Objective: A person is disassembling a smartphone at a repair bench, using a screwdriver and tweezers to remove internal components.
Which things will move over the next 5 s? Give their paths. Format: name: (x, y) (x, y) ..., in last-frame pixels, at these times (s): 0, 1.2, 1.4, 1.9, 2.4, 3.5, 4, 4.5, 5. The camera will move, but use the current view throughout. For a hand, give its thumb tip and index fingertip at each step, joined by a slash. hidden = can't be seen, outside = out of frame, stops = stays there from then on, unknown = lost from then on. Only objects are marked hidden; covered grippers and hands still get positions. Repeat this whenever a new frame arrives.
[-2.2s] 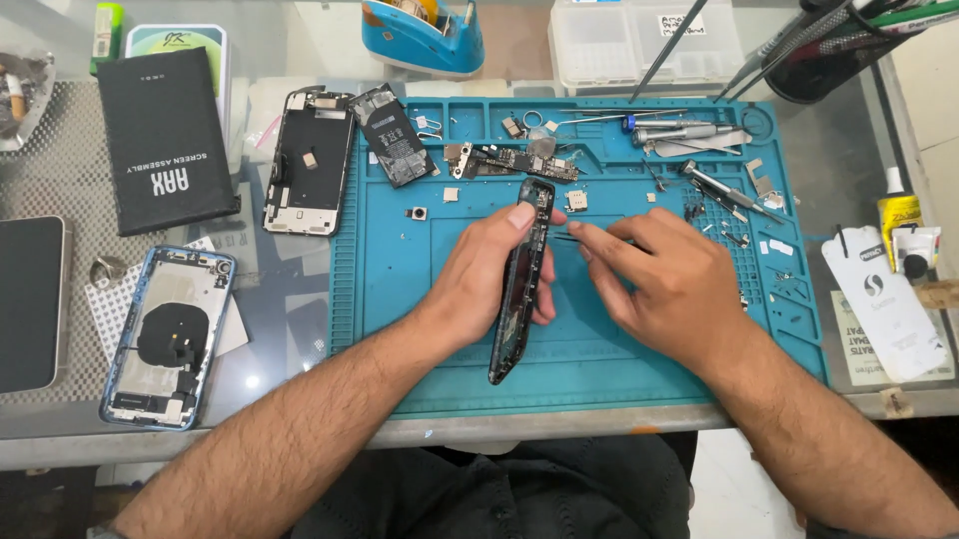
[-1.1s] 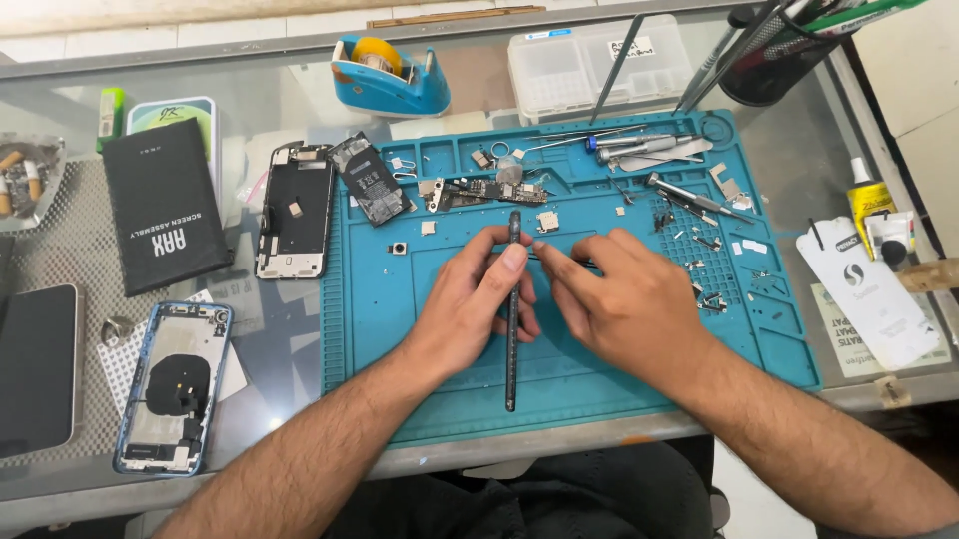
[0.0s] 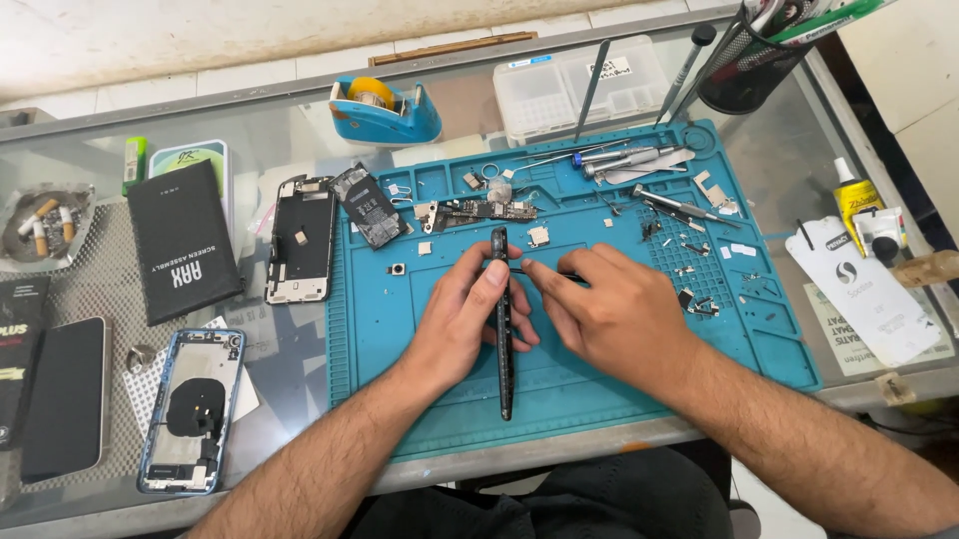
left hand: (501, 263)/(526, 263) (502, 284)/(515, 248) (504, 286)/(516, 250) (511, 291)/(519, 250) (515, 297)/(521, 250) (515, 294)/(519, 252) (488, 275)/(513, 255) (488, 256)/(515, 263) (493, 245)/(519, 275)

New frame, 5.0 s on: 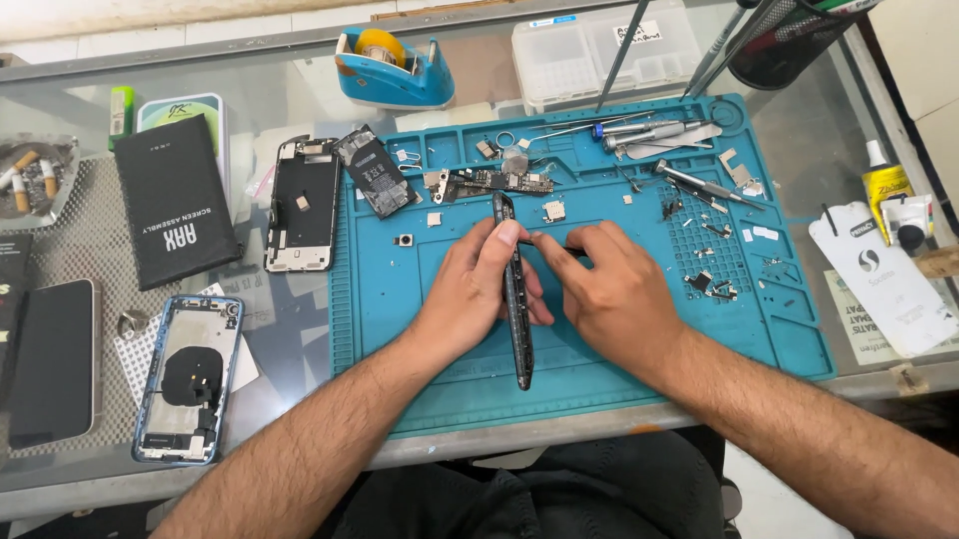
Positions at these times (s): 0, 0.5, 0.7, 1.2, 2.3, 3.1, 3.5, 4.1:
black tweezers: (577, 252) (578, 251) (575, 250) (574, 250) (586, 251) (581, 257) (590, 242) (684, 259)
right hand: (570, 260)/(541, 238) (571, 257)/(542, 240) (570, 257)/(540, 238) (567, 257)/(543, 239) (560, 252)/(541, 245) (561, 251)/(541, 254) (570, 234)/(560, 235) (675, 262)/(654, 248)

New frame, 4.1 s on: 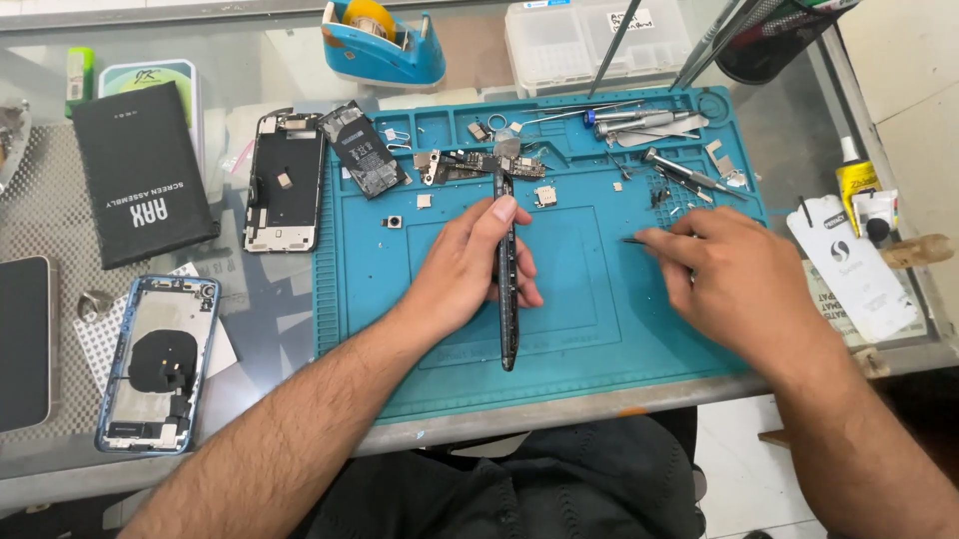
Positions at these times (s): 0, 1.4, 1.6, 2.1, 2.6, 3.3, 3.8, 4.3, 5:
black tweezers: (671, 247) (673, 230) (642, 221) (598, 213) (608, 211) (747, 109) (689, 137) (675, 128) (688, 129)
left hand: (507, 200)/(530, 228) (499, 197)/(531, 229) (500, 209)/(538, 232) (514, 220)/(550, 237) (525, 223)/(543, 231) (526, 221)/(539, 238) (523, 219)/(541, 239) stops
right hand: (663, 250)/(643, 236) (670, 238)/(647, 208) (637, 225)/(620, 207) (574, 212)/(566, 201) (583, 205)/(574, 194) (734, 117)/(723, 95) (693, 138)/(665, 126) (669, 126)/(666, 129) (679, 134)/(696, 146)

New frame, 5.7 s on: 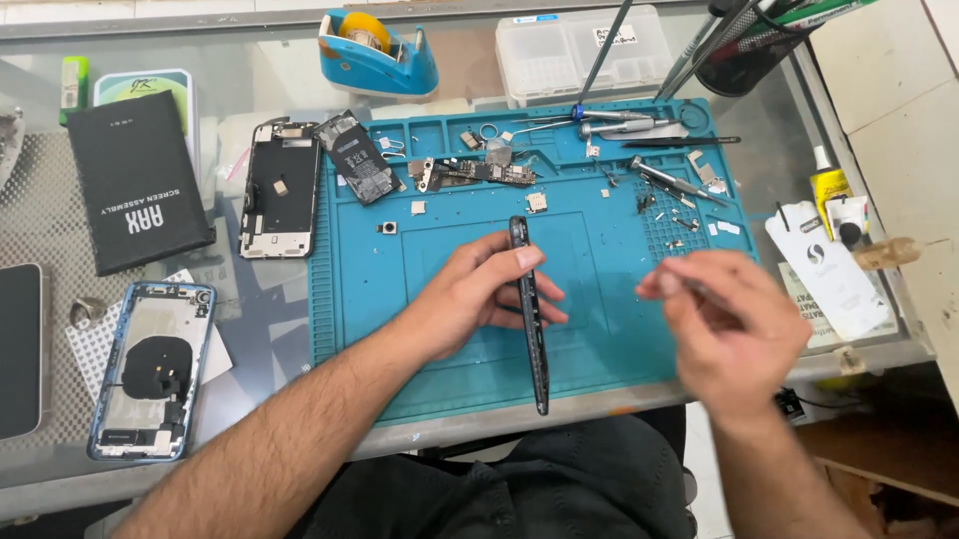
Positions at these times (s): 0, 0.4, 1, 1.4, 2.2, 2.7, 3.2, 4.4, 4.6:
black phone housing: (530, 314) (540, 328) (544, 326) (544, 326) (545, 327) (547, 326) (547, 328) (522, 307) (523, 309)
black tweezers: (682, 141) (682, 141) (682, 141) (682, 141) (682, 141) (682, 141) (682, 141) (687, 140) (701, 128)
slim silver metal pry tool: (698, 290) (610, 331) (610, 335) (609, 333) (597, 343) (620, 333) (623, 335) (643, 131) (643, 131)
left hand: (536, 254)/(537, 265) (552, 268)/(553, 277) (557, 265)/(559, 278) (558, 268)/(558, 277) (558, 273)/(556, 279) (561, 277)/(563, 275) (560, 287)/(561, 260) (529, 246)/(546, 221) (530, 248)/(546, 224)
right hand: (661, 281)/(665, 266) (571, 309)/(580, 301) (557, 315)/(564, 309) (558, 316)/(567, 309) (551, 310)/(563, 309) (566, 308)/(582, 307) (570, 300)/(583, 298) (712, 148)/(704, 144) (723, 130)/(724, 120)

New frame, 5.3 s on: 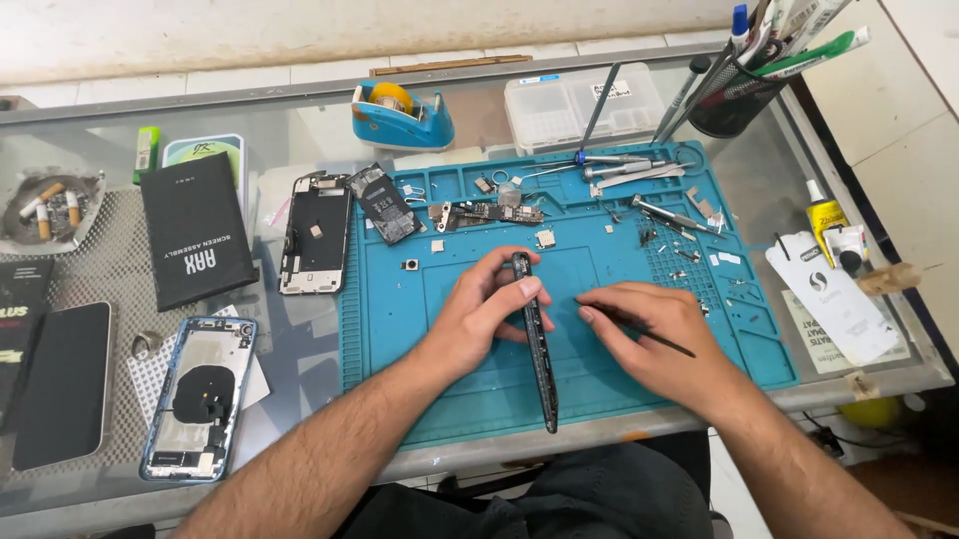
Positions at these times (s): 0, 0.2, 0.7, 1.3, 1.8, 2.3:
black tweezers: (637, 328) (632, 354) (602, 351) (597, 352) (582, 358) (604, 357)
right hand: (587, 311)/(575, 305) (574, 326)/(575, 304) (556, 323)/(561, 315) (550, 322)/(555, 318) (549, 329)/(553, 322) (556, 328)/(562, 322)

